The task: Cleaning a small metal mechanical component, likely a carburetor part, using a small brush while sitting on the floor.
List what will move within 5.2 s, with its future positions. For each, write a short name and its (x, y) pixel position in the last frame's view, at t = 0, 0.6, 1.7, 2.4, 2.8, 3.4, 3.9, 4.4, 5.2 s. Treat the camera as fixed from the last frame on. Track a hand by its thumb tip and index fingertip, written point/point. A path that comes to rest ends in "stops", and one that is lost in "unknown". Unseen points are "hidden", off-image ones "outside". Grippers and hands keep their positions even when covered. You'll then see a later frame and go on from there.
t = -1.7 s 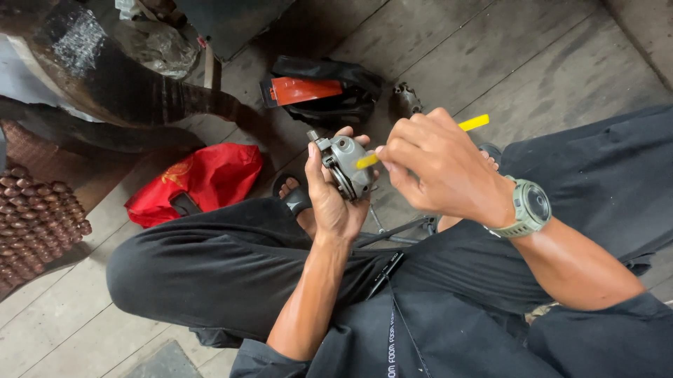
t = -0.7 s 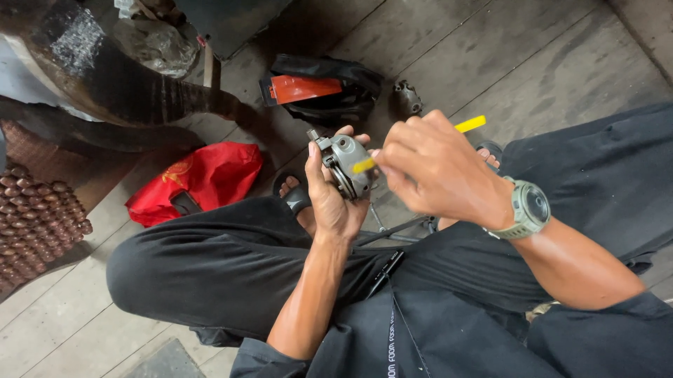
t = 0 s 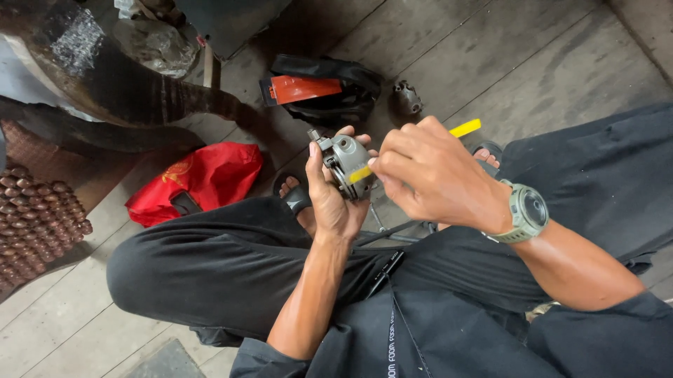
left hand: (307, 145)/(346, 127) (310, 148)/(351, 130) (310, 147)/(351, 130) (310, 147)/(351, 128) (311, 147)/(353, 130) (316, 151)/(353, 131) (338, 153)/(357, 131) stops

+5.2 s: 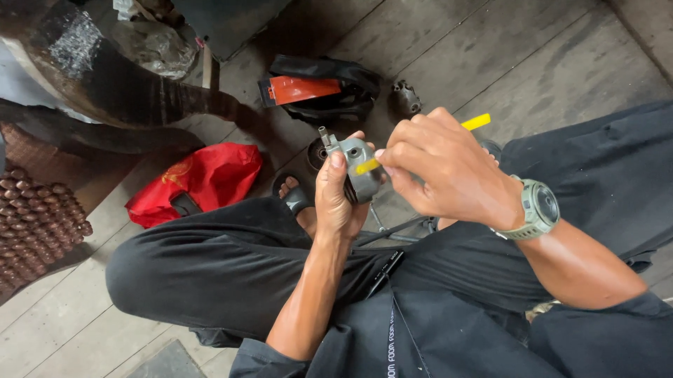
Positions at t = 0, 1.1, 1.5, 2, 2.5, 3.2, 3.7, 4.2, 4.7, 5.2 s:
grey domed metal component: (357, 169) (362, 171) (363, 174) (359, 174) (360, 180) stops
small yellow brush: (423, 144) (427, 139) (427, 140) (428, 137) (422, 148) (429, 139) (424, 150) (430, 140) (420, 160) (428, 145)
left hand: (336, 153)/(357, 133) (339, 160)/(365, 140) (334, 161)/(367, 142) (322, 159)/(366, 144) (318, 160)/(372, 151) (319, 159)/(369, 152) (316, 157)/(362, 149) (319, 158)/(356, 149) (317, 157)/(364, 148) (316, 154)/(357, 141)
right hand: (386, 159)/(388, 167) (389, 152)/(392, 163) (390, 151)/(393, 162) (392, 146)/(397, 157) (387, 161)/(393, 173) (393, 153)/(397, 166) (394, 163)/(399, 175) (397, 150)/(402, 163) (388, 174)/(391, 186) (391, 152)/(396, 164)

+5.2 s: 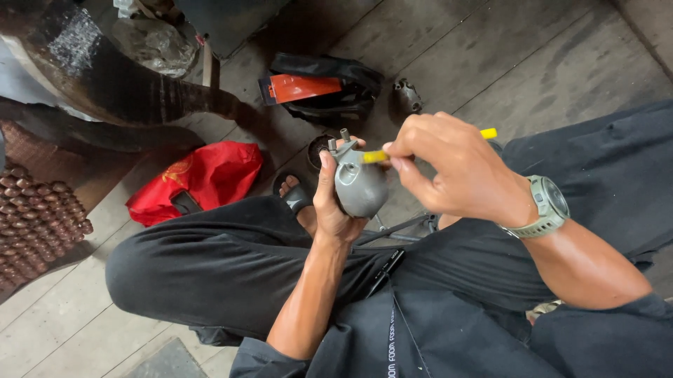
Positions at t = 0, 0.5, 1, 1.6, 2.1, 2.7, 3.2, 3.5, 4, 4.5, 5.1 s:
small yellow brush: (429, 145) (422, 159) (423, 155) (420, 161) (426, 151) (418, 163) (423, 156) (416, 166) (424, 157) (426, 154) (417, 167)
right hand: (393, 152)/(397, 163) (388, 171)/(393, 180) (386, 168)/(389, 177) (383, 171)/(388, 180) (387, 160)/(394, 169) (381, 172)/(390, 181) (383, 165)/(390, 173) (380, 177)/(385, 183) (383, 165)/(390, 172) (387, 163)/(391, 168) (380, 178)/(383, 183)

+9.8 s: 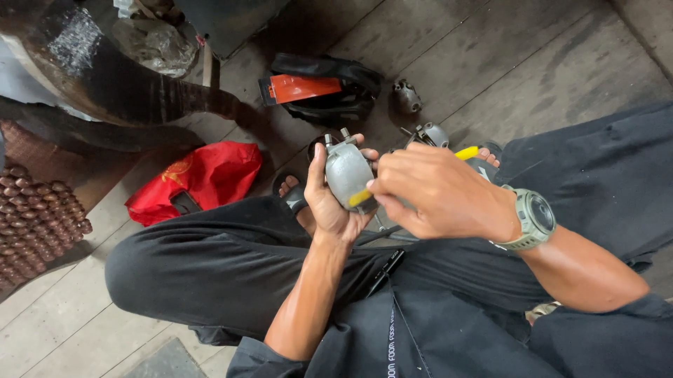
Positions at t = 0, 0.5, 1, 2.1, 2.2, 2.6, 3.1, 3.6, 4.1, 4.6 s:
small yellow brush: (413, 175) (413, 173) (420, 165) (417, 169) (422, 162) (423, 161) (417, 170) (412, 178) (417, 170) (422, 162)
right hand: (376, 192)/(384, 196) (378, 191)/(381, 193) (382, 181)/(387, 183) (376, 190)/(383, 189) (381, 181)/(389, 182) (382, 179)/(388, 182) (378, 191)/(381, 190) (375, 197)/(376, 199) (379, 192)/(382, 193) (384, 182)/(385, 183)

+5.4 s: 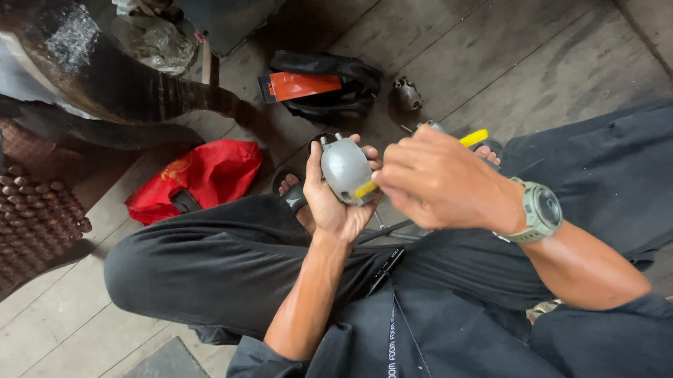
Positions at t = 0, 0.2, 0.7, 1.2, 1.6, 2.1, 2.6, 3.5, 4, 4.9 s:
right hand: (383, 183)/(382, 184) (378, 192)/(377, 193) (376, 194)/(375, 194) (378, 189)/(380, 188) (376, 190)/(377, 191) (383, 179)/(386, 178) (383, 175)/(388, 177) (381, 183)/(388, 183) (374, 192)/(381, 193) (373, 194)/(382, 195)

